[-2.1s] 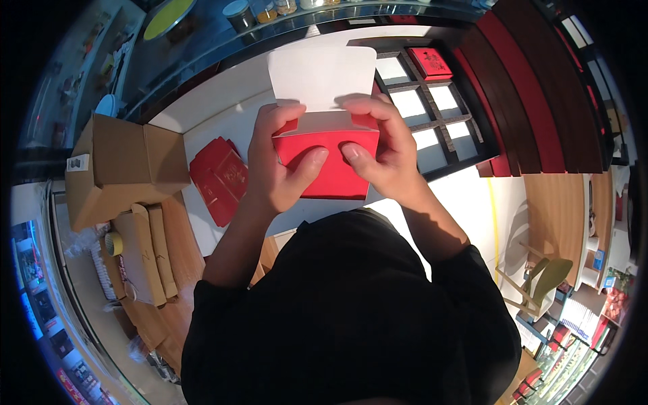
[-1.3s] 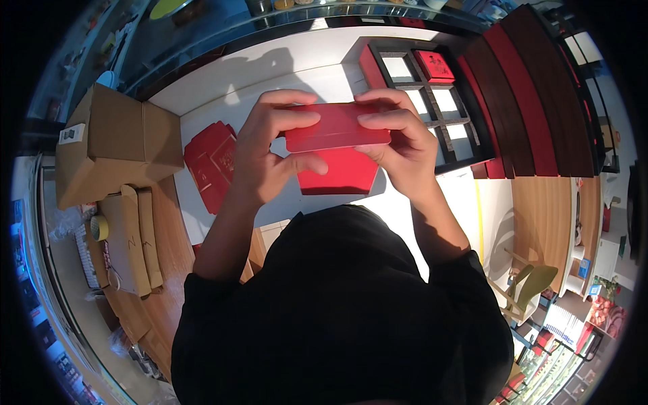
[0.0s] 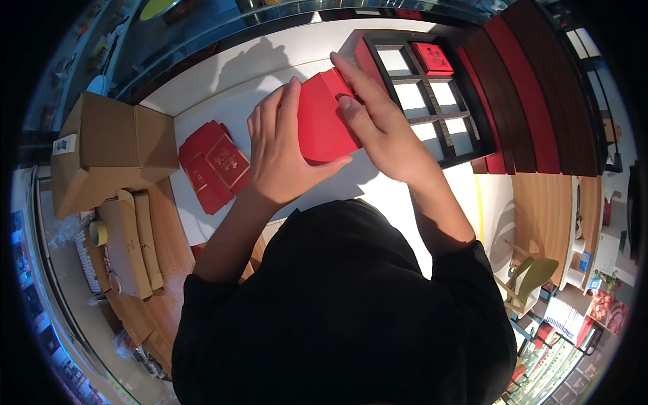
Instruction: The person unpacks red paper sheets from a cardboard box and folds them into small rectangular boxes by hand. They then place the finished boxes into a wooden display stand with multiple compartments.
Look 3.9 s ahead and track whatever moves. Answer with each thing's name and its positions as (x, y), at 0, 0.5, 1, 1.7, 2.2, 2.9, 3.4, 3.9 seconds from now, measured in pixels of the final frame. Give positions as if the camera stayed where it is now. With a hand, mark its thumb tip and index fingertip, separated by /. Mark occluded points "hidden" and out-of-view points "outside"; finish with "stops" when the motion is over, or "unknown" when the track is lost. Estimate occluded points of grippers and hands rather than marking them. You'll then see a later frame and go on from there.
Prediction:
red paper box: (324, 116) (317, 122) (296, 95) (329, 178) (322, 183) (296, 168) (303, 149) (311, 115)
left hand: (341, 156)/(300, 80) (332, 155)/(304, 85) (290, 133)/(243, 91) (322, 182)/(307, 131) (306, 163)/(292, 155) (281, 162)/(256, 133) (294, 140)/(283, 103) (334, 149)/(284, 73)
right hand: (345, 101)/(337, 63) (316, 125)/(330, 67) (337, 133)/(358, 101) (349, 164)/(335, 123) (337, 153)/(341, 142) (319, 152)/(323, 108) (322, 150)/(310, 108) (326, 95)/(317, 70)

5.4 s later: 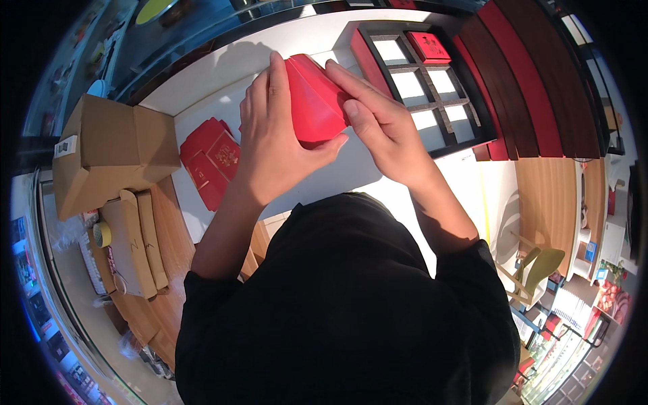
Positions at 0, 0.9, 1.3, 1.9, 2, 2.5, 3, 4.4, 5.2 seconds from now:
red paper box: (316, 99) (322, 117) (350, 132) (475, 113) (514, 111) hidden (557, 30) (548, 32) (539, 26)
left hand: (339, 139)/(279, 56) (337, 133)/(294, 57) (344, 139)/(352, 99) (451, 174)/(472, 65) (477, 181)/(510, 63) unknown
right hand: (346, 109)/(330, 74) (354, 126)/(337, 95) (382, 144)/(370, 116) (451, 180)/(474, 77) (478, 170)/(526, 80) unknown

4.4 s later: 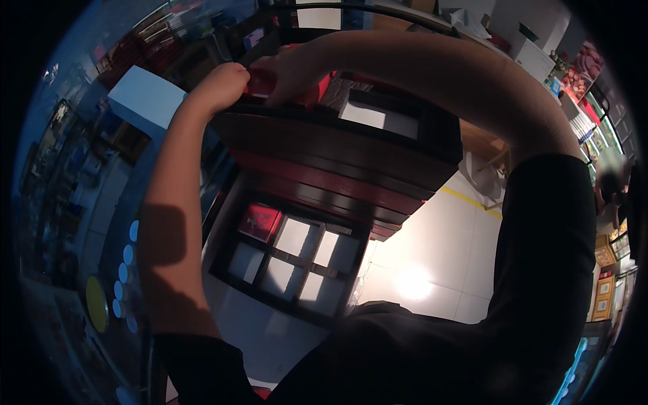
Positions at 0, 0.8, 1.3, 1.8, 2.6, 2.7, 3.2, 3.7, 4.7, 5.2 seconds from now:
red paper box: outside outside outside outside (245, 404) (246, 401) outside outside outside outside
left hand: (245, 75)/(250, 84) (253, 88)/(253, 88) (255, 76)/(248, 84) (276, 333)/(273, 323) (257, 402)/(249, 403) (255, 404)/outside outside/(237, 392) (286, 397)/(240, 382) (244, 404)/(190, 382) outside/(226, 404)
right hand: (267, 112)/(254, 67) (272, 115)/(275, 90) (309, 109)/(303, 93) (274, 67)/(261, 59) (255, 383)/(250, 367) (257, 377)/(251, 363) outside/(224, 365) (293, 385)/(239, 365) (276, 391)/(232, 365) (259, 398)/(242, 396)

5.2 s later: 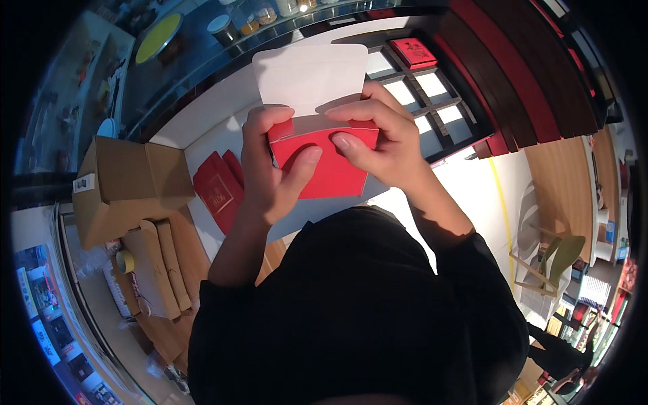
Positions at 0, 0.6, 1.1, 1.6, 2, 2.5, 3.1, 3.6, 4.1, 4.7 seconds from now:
red paper box: (322, 152) (269, 180) (248, 193) (277, 196) (296, 153) (290, 177) (290, 192) (294, 177) (290, 160) (285, 109)
left hand: (314, 149)/(290, 111) (289, 157)/(281, 138) (290, 172)/(268, 138) (309, 167)/(295, 126) (344, 165)/(276, 101) (344, 174)/(274, 99) (340, 177)/(289, 98) (340, 175)/(288, 95) (337, 164)/(301, 89) (281, 151)/(225, 118)
right hand: (333, 142)/(331, 113) (320, 155)/(312, 124) (328, 171)/(314, 136) (323, 171)/(305, 127) (322, 123)/(323, 86) (325, 116)/(312, 64) (324, 113)/(303, 71) (318, 122)/(303, 75) (317, 132)/(325, 69) (360, 121)/(376, 78)

